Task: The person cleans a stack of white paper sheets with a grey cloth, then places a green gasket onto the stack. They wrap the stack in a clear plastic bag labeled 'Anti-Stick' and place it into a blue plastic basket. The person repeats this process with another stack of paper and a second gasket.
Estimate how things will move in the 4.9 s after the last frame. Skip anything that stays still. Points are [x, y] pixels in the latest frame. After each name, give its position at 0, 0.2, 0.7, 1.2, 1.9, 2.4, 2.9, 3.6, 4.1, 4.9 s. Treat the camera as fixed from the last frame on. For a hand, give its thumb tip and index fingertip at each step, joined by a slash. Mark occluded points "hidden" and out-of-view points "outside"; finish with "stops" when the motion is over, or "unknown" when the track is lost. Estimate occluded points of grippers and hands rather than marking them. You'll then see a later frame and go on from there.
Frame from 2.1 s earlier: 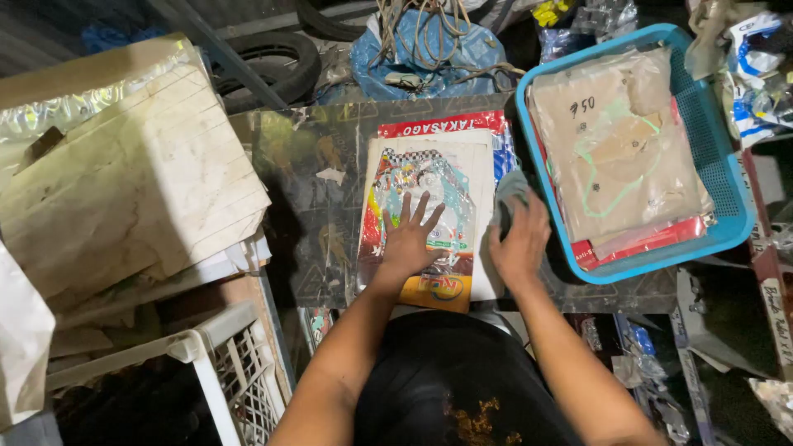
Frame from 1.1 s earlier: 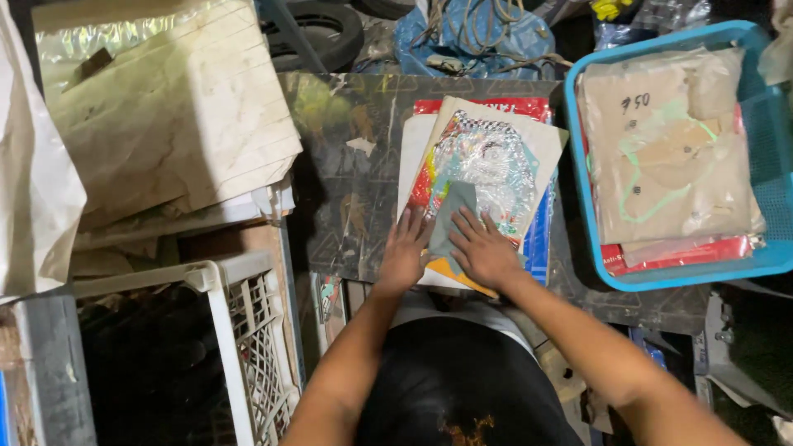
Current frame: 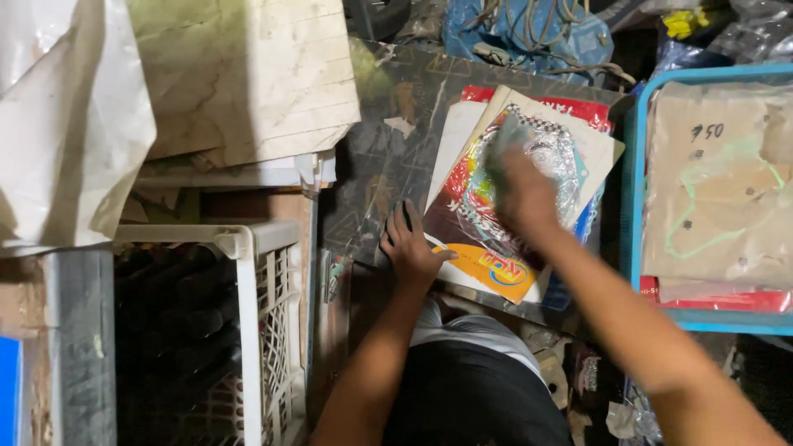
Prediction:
grey cloth: [506, 146] [428, 229] [539, 125] [540, 168] [596, 168] [581, 205] [658, 239] [641, 239] [538, 217] [542, 124]
Anti-Stick pack with blue gasket: [518, 196] [519, 193] [519, 200] [517, 202] [515, 199] [513, 199] [579, 48] [506, 211] [483, 193] [512, 206]
left hand: [466, 257]/[410, 202] [448, 237]/[409, 208] [461, 259]/[436, 210] [460, 262]/[438, 214] [455, 254]/[437, 213] [469, 204]/[450, 193] [484, 126]/[490, 108] [445, 226]/[465, 229] [476, 247]/[480, 207] [483, 263]/[503, 234]
right hand: [506, 181]/[506, 154] [435, 255]/[422, 248] [542, 159]/[538, 134] [549, 178]/[548, 151] [550, 218]/[591, 190] [550, 247]/[565, 236] [622, 241]/[642, 216] [552, 233]/[551, 224] [525, 237]/[537, 201] [489, 151]/[498, 135]

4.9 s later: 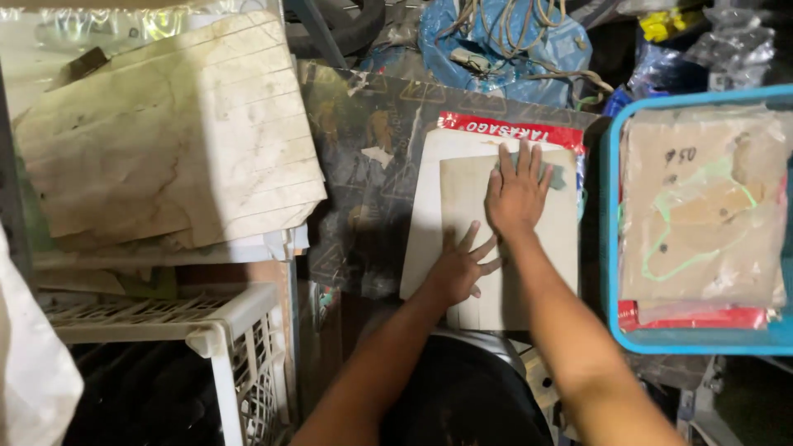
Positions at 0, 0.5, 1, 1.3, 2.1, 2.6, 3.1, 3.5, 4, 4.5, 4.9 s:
grey cloth: [535, 171] [542, 179] [493, 233] [551, 279] [563, 250] [520, 260] [491, 257] [491, 257] [491, 257] [490, 253] [532, 261]
Anti-Stick pack with blue gasket: [508, 238] [512, 235] [517, 238] [519, 247] [524, 266] [499, 242] [686, 165] [690, 213] [707, 220] [727, 224] [727, 224]
Anti-Stick pack with green gasket: [428, 211] [428, 211] [428, 211] [428, 211] [428, 211] [428, 211] [428, 211] [428, 211] [428, 211] [491, 234] [512, 238]
left hand: [480, 295]/[500, 265] [485, 289]/[505, 229] [487, 277]/[508, 229] [519, 303]/[509, 235] [506, 266]/[484, 244] [499, 234]/[478, 214] [733, 248]/[757, 257] [747, 299]/[764, 290] [650, 265]/[700, 265] [456, 262]/[428, 243] [466, 251]/[454, 244]
right hand: [483, 181]/[492, 164] [516, 190]/[525, 180] [490, 281]/[495, 267] [551, 314]/[571, 289] [564, 275]/[602, 258] [565, 260]/[576, 246] [766, 286]/[740, 275] outside [757, 343]/[792, 323] [563, 321]/[573, 289] [570, 292]/[574, 276]

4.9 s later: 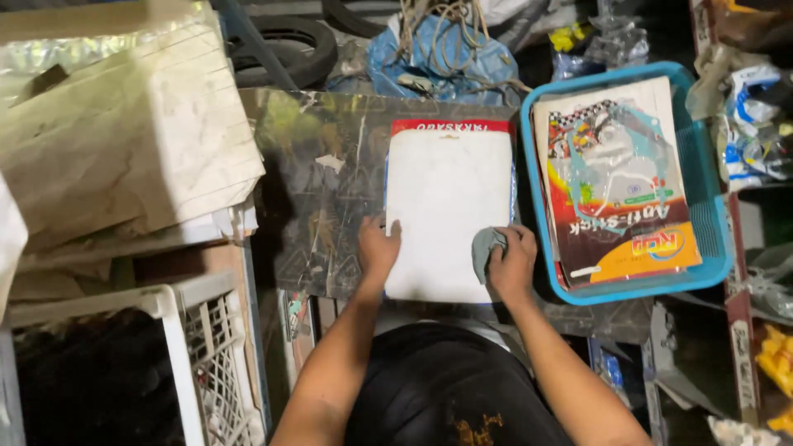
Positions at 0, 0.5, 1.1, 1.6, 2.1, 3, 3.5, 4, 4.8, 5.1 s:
grey cloth: [488, 251] [480, 221] [485, 155] [470, 169] [480, 171] [424, 196] [509, 170] [496, 241] [489, 244] [496, 247]
Anti-Stick pack with green gasket: [446, 216] [441, 203] [438, 190] [439, 194] [445, 196] [447, 209] [441, 211] [443, 215] [455, 220] [462, 224]
left hand: [398, 225]/[388, 222] [427, 261]/[405, 202] [431, 254]/[405, 196] [430, 255]/[407, 199] [434, 260]/[406, 196] [387, 273]/[390, 236] [381, 270]/[388, 236] [380, 273]/[386, 239] [418, 259]/[399, 234] [412, 246]/[400, 236]
right hand: [494, 250]/[494, 233] [459, 214]/[467, 188] [463, 137]/[472, 121] [465, 150]/[471, 126] [483, 167]/[472, 157] [405, 216]/[396, 201] [457, 208]/[470, 193] [465, 284]/[470, 256] [503, 270]/[503, 260] [507, 271]/[506, 262]

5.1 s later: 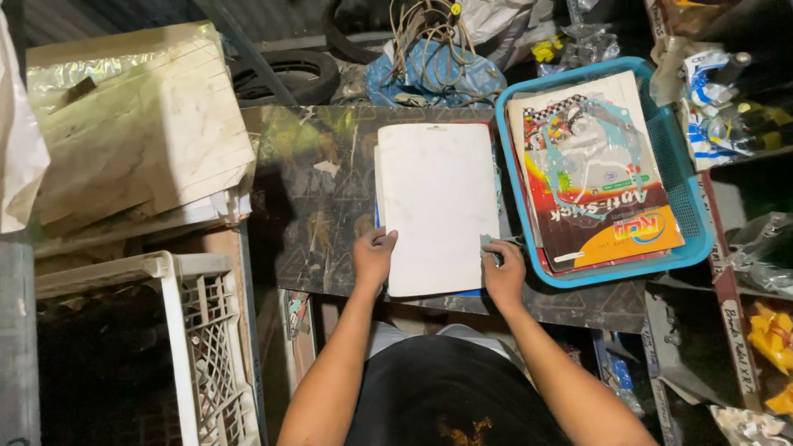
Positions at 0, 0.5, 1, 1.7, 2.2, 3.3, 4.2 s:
grey cloth: [491, 249] [489, 220] [536, 200] [424, 212] [382, 162] [459, 141] [398, 231]
Anti-Stick pack with green gasket: [437, 209] [409, 116] [386, 149] [409, 206] [417, 205] [407, 207] [418, 209]
left hand: [394, 234]/[383, 227] [374, 194]/[373, 196] [375, 212]/[382, 205] [409, 293]/[403, 253] [407, 293]/[403, 255] [405, 285]/[394, 242] [363, 223]/[357, 219]
right hand: [486, 256]/[484, 248] [495, 218]/[505, 195] [549, 201]/[569, 189] [429, 241]/[424, 209] [368, 188]/[369, 173] [434, 170]/[445, 149] [405, 264]/[409, 253]

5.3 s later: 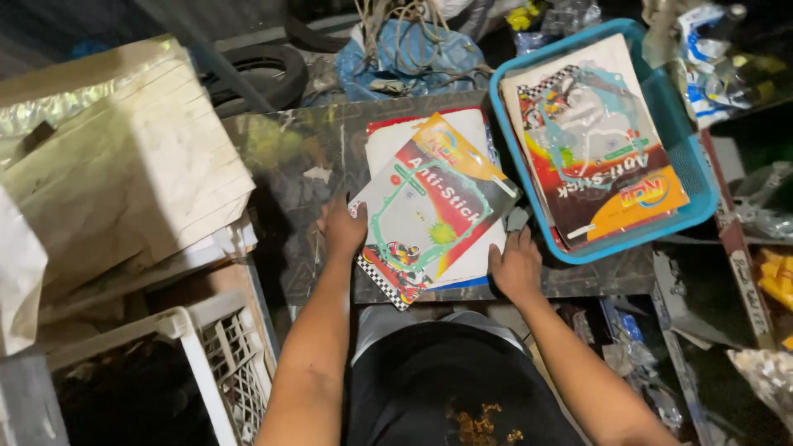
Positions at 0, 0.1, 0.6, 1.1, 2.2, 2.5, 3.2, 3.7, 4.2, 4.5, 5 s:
grey cloth: [517, 222] [516, 219] [524, 225] [527, 218] hidden hidden hidden [524, 223] [448, 234] [451, 162] [389, 141]
Anti-Stick pack with green gasket: [431, 211] [437, 217] [428, 213] [414, 219] [568, 164] [574, 166] [572, 151] [598, 144] stops
Anti-Stick pack with loose clear wrap: [390, 142] [390, 142] [390, 142] [390, 142] [390, 142] [390, 142] [390, 142] [441, 205] [438, 196] [430, 195] [429, 190]
left hand: [364, 206]/[347, 195] [373, 202]/[359, 201] [373, 201]/[374, 206] [361, 190]/[363, 197] [539, 196]/[519, 193] [548, 210]/[520, 201] [545, 217]/[537, 203] [422, 243]/[400, 219] [420, 247]/[403, 216] [413, 242]/[395, 211] [410, 237]/[391, 207]
right hand: [490, 248]/[511, 232] [487, 252]/[512, 231] [477, 250]/[490, 233] [502, 250]/[502, 221] [664, 164]/[672, 143] [561, 218]/[575, 185] [569, 194]/[576, 155] [505, 253]/[513, 221] [448, 255]/[446, 232] [439, 184]/[448, 156] [386, 162]/[385, 138]

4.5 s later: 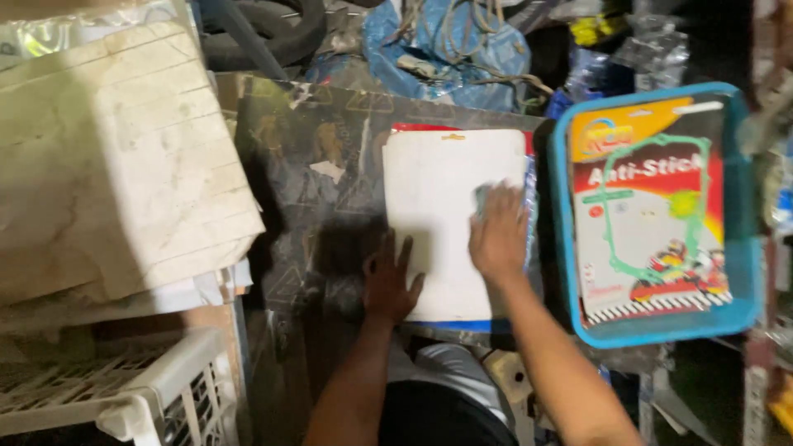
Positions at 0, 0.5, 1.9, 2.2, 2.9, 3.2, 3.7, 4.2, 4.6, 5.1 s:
grey cloth: [491, 201] [424, 157] [492, 211] [503, 240] [530, 309] [536, 303] [516, 319] [559, 313] [466, 292] [435, 254]
Anti-Stick pack with loose clear wrap: [454, 225] [440, 149] [460, 196] [479, 237] [561, 368] outside hidden outside outside [468, 399]
left hand: [424, 276]/[412, 239] [422, 270]/[408, 233] [417, 266]/[413, 235] [398, 253]/[405, 232] [407, 260]/[390, 242] [399, 260]/[372, 252] [395, 313]/[391, 317] [512, 296]/[503, 289] [433, 308]/[413, 262] [441, 321]/[413, 253]
right hand: [471, 223]/[489, 191] [415, 181]/[419, 152] [469, 234]/[486, 205] [410, 315]/[410, 294] [523, 316]/[533, 294] [529, 321]/[536, 294] [520, 319]/[509, 308] [558, 314]/[563, 298] [453, 322]/[453, 294] [434, 292]/[425, 260]

